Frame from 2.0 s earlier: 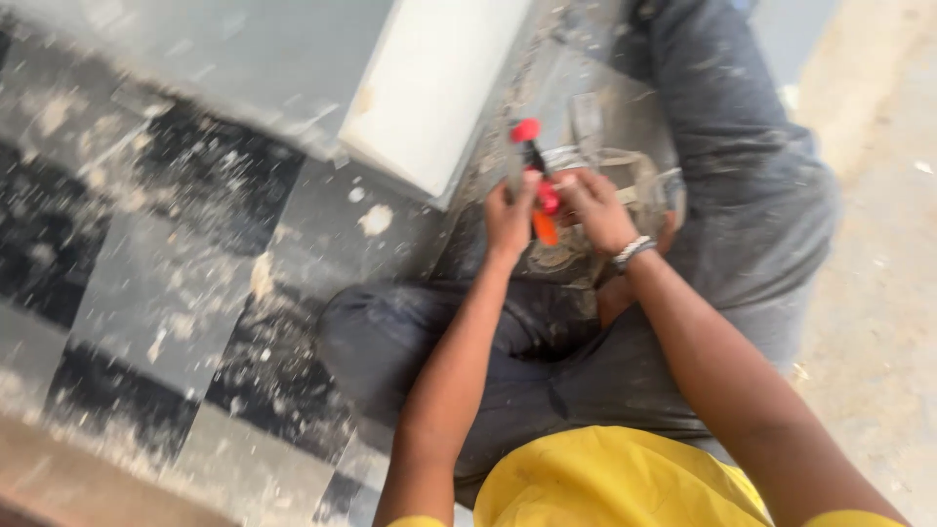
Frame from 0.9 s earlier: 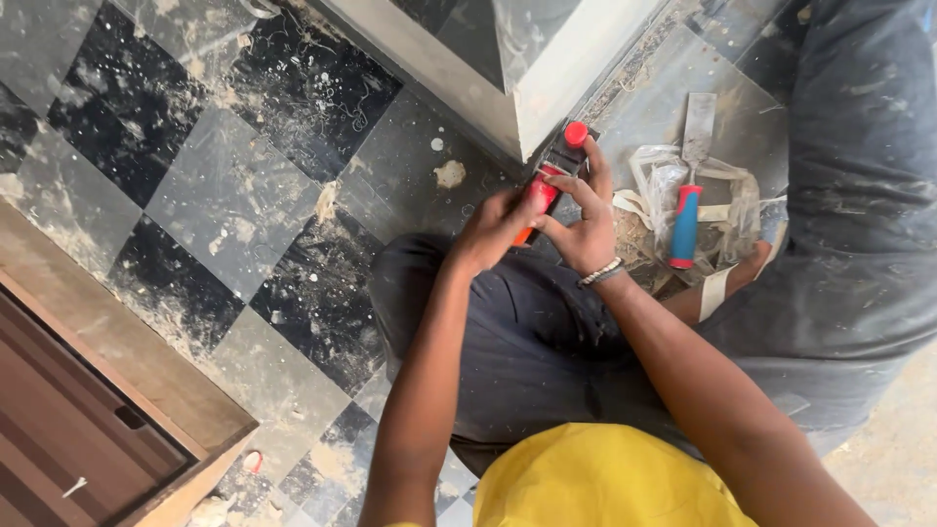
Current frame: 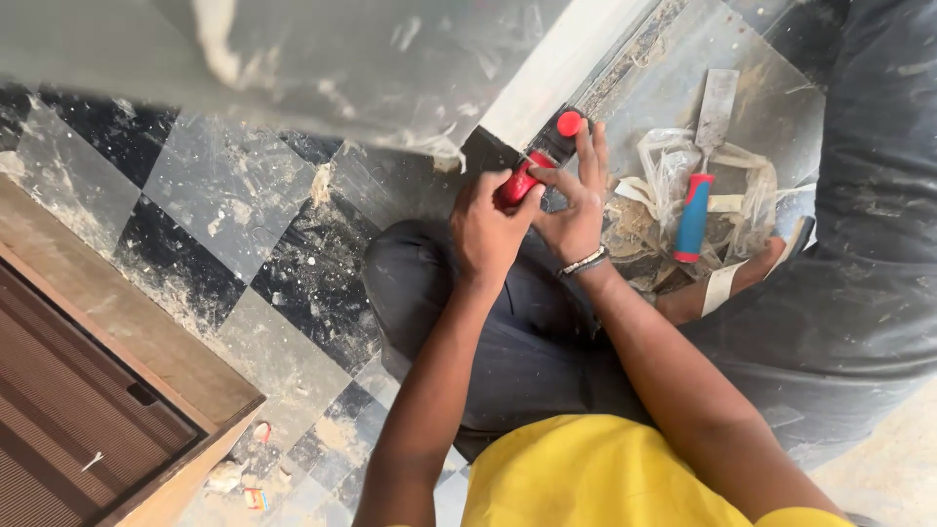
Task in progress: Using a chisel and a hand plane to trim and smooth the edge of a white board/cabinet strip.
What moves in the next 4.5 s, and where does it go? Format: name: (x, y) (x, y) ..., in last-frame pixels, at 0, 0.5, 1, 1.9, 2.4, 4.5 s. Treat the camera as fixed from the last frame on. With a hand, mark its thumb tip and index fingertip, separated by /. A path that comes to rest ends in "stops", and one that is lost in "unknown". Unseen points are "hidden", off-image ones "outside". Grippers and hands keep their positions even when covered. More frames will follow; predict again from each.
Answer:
red and black hand plane: (542, 161) (535, 170) (540, 161) (549, 129) (554, 105) outside
left hand: (541, 191)/(510, 176) (583, 252)/(543, 203) (586, 259)/(538, 202) (600, 230)/(542, 168) (609, 205)/(549, 147) (663, 9)/outside
right hand: (523, 201)/(534, 179) (528, 195)/(533, 181) (517, 199)/(535, 174) (528, 168)/(543, 144) (530, 141)/(548, 119) unknown

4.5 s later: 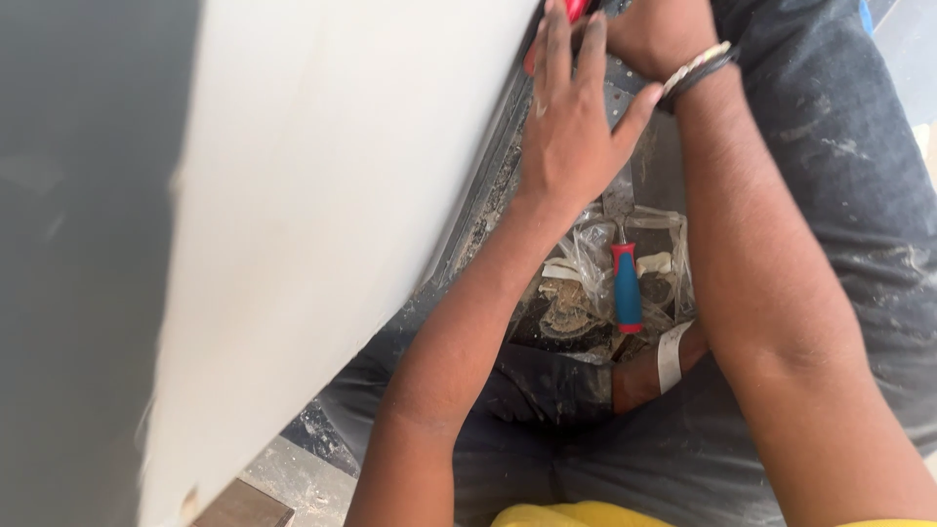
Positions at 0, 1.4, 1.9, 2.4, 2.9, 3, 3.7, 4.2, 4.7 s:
red and black hand plane: (562, 15) (505, 341) (503, 342) (508, 341) (502, 334) (505, 337) (504, 332) stops
left hand: (655, 94)/(588, 18) (502, 389)/(477, 359) (511, 381)/(482, 357) (518, 367)/(476, 348) (520, 361)/(476, 352) (521, 361)/(476, 348) (522, 359)/(467, 331) stops

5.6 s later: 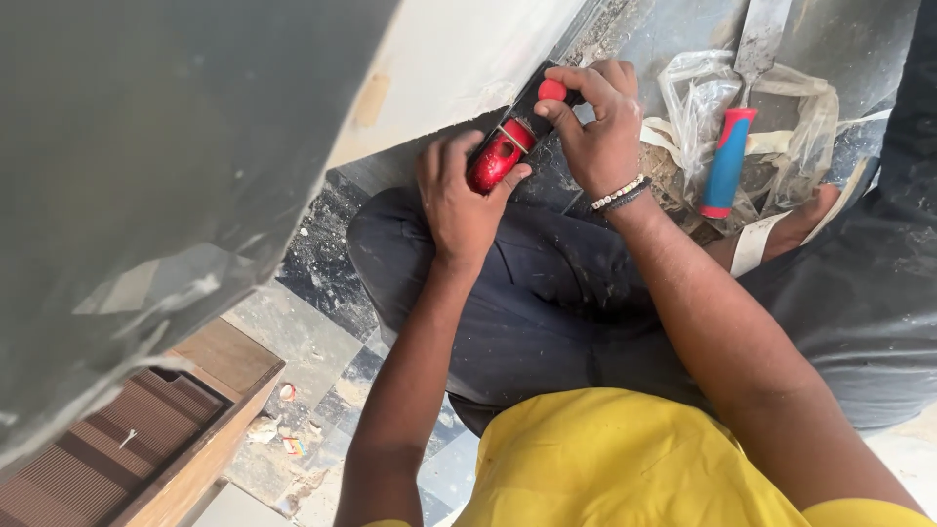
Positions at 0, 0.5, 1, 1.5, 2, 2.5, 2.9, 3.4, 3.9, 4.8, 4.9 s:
red and black hand plane: (520, 130) (524, 126) (518, 135) (506, 124) (544, 200) (585, 161) (591, 190) (560, 246) (587, 194) (590, 245) (593, 246)
chisel with blue and red handle: (744, 101) (744, 101) (744, 101) (744, 101) (744, 101) (754, 88) (735, 230) (682, 329) (687, 333) stops
left hand: (530, 167)/(470, 138) (538, 164)/(490, 148) (529, 175)/(487, 157) (518, 163)/(472, 149) (526, 217)/(572, 198) (600, 188)/(586, 162) (578, 216)/(604, 187) (500, 240)/(600, 273) (567, 215)/(620, 206) (618, 321)/(595, 233) (617, 317)/(598, 234)
right hand: (533, 106)/(553, 73) (543, 97)/(558, 64) (538, 113)/(551, 79) (521, 95)/(534, 61) (605, 111)/(616, 87) (728, 118)/(759, 102) (726, 246)/(715, 236) (654, 363)/(665, 324) (665, 362)/(668, 328) (635, 382)/(659, 336) (631, 377)/(654, 338)

